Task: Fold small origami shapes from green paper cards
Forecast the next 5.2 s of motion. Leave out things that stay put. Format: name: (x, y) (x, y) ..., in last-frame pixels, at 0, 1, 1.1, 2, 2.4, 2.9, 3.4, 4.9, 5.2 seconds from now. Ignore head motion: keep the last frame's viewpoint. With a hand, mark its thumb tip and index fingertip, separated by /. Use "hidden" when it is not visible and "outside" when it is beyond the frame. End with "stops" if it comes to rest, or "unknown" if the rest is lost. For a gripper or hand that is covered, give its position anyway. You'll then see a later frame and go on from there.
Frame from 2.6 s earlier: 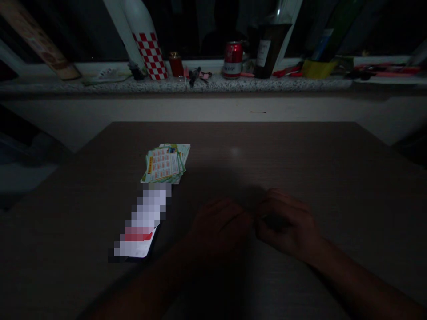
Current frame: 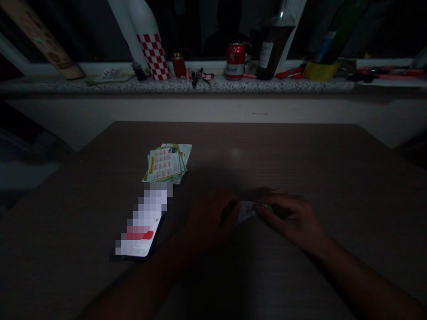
folded green printed paper card: (246, 211) (253, 210) (252, 209) (239, 196) (241, 200) (244, 207) (248, 214) (252, 211) (251, 213)
left hand: (238, 207)/(239, 209) (246, 227)/(249, 226) (244, 227)/(248, 227) (251, 220)/(253, 212) (246, 214)/(246, 217) (246, 216)/(244, 218) (241, 214)/(238, 215) (251, 223)/(249, 226) (254, 227)/(248, 234)
right hand: (259, 209)/(254, 209) (265, 205)/(257, 203) (264, 204)/(257, 202) (260, 211)/(248, 211) (257, 221)/(250, 217) (257, 223)/(250, 220) (259, 222)/(252, 223) (258, 223)/(256, 226) (257, 224)/(258, 228)

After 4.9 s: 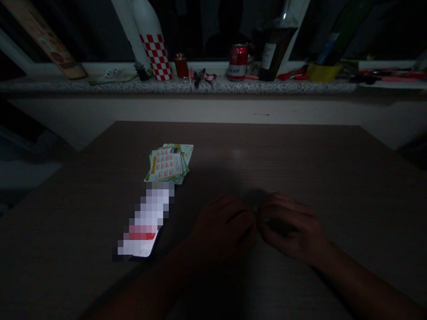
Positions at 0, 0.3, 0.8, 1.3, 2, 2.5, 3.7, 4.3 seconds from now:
folded green printed paper card: (256, 212) (255, 214) (255, 218) (249, 207) (256, 216) (250, 213) (255, 222) (248, 223)
left hand: (255, 224)/(254, 227) (258, 228)/(252, 235) (259, 235)/(251, 240) (251, 222)/(246, 229) (251, 216)/(252, 212) (239, 210)/(237, 214) (234, 212)/(234, 212) (242, 238)/(244, 226)
right hand: (262, 224)/(260, 226) (261, 225)/(262, 229) (268, 215)/(274, 222) (266, 210)/(268, 215) (264, 216)/(257, 217) (269, 226)/(266, 229) (256, 206)/(252, 208) (259, 238)/(252, 226)

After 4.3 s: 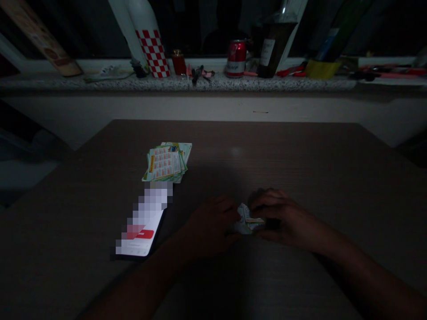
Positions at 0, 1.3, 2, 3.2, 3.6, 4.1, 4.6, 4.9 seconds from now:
left hand: (240, 236)/(242, 225) (242, 216)/(238, 218) (241, 216)/(237, 215) (239, 215)/(236, 215) (251, 220)/(239, 215) (227, 220)/(221, 219) (224, 220)/(230, 215) (227, 223)/(236, 213)
right hand: (257, 236)/(250, 224) (253, 221)/(252, 223) (254, 220)/(252, 223) (261, 221)/(263, 224) (261, 221)/(263, 224) (261, 222)/(264, 225) (261, 221)/(256, 214) (264, 222)/(248, 212)

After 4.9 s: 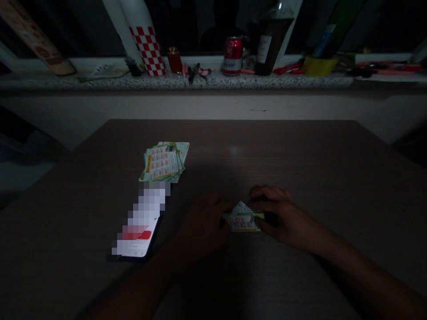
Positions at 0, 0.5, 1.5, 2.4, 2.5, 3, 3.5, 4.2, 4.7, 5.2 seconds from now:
left hand: (224, 223)/(233, 213) (234, 222)/(235, 215) (248, 221)/(247, 220) (244, 214)/(243, 217) (245, 217)/(244, 218) (248, 219)/(247, 219) (248, 221)/(247, 222) (248, 220)/(247, 220) stops
right hand: (261, 221)/(245, 211) (258, 216)/(250, 213) (259, 217)/(258, 214) (259, 214)/(255, 215) (259, 216)/(256, 218) (257, 214)/(267, 229) (255, 216)/(275, 231) (255, 214)/(275, 232) (275, 198)/(269, 228) (257, 212)/(269, 228)

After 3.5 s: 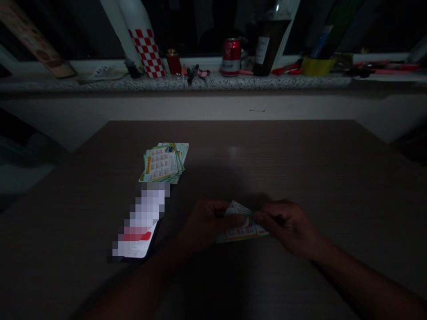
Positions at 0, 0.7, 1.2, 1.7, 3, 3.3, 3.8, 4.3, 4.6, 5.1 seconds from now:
folded green printed paper card: (240, 224) (240, 223) (239, 222) (239, 222) (249, 201) (249, 202) (249, 202) (248, 203) (247, 204) (248, 209)
left hand: (247, 220)/(246, 222) (247, 220)/(246, 219) (244, 217)/(243, 217) (246, 217)/(244, 217) (231, 200)/(229, 198) (237, 206)/(233, 204) (236, 203)/(236, 204) (236, 202)/(235, 207) (235, 203)/(235, 210) (236, 208)/(232, 215)
right hand: (254, 215)/(274, 231) (254, 214)/(274, 232) (273, 197)/(268, 227) (256, 212)/(269, 228) (264, 200)/(265, 207) (263, 200)/(263, 206) (262, 200)/(263, 206) (261, 200)/(262, 208) (260, 200)/(264, 209) (261, 204)/(263, 212)

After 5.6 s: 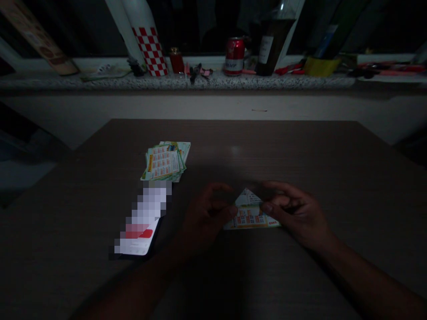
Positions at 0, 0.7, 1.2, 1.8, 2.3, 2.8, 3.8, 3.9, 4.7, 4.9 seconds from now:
folded green printed paper card: (249, 212) (249, 209) (249, 209) (247, 208) (245, 212) (247, 214) (250, 213) (251, 213) (257, 223) (256, 222)
left hand: (240, 209)/(230, 193) (238, 207)/(232, 197) (237, 205)/(232, 196) (231, 201)/(229, 195) (229, 198)/(226, 193) (230, 198)/(227, 193) (235, 203)/(233, 198) (237, 205)/(237, 200) (239, 223)/(246, 203) (243, 229)/(248, 217)
right hand: (263, 206)/(260, 189) (263, 202)/(258, 194) (264, 202)/(261, 194) (272, 205)/(260, 204) (267, 210)/(256, 206) (265, 211)/(257, 206) (266, 212)/(260, 207) (266, 211)/(261, 206) (258, 209)/(249, 210) (256, 211)/(245, 207)

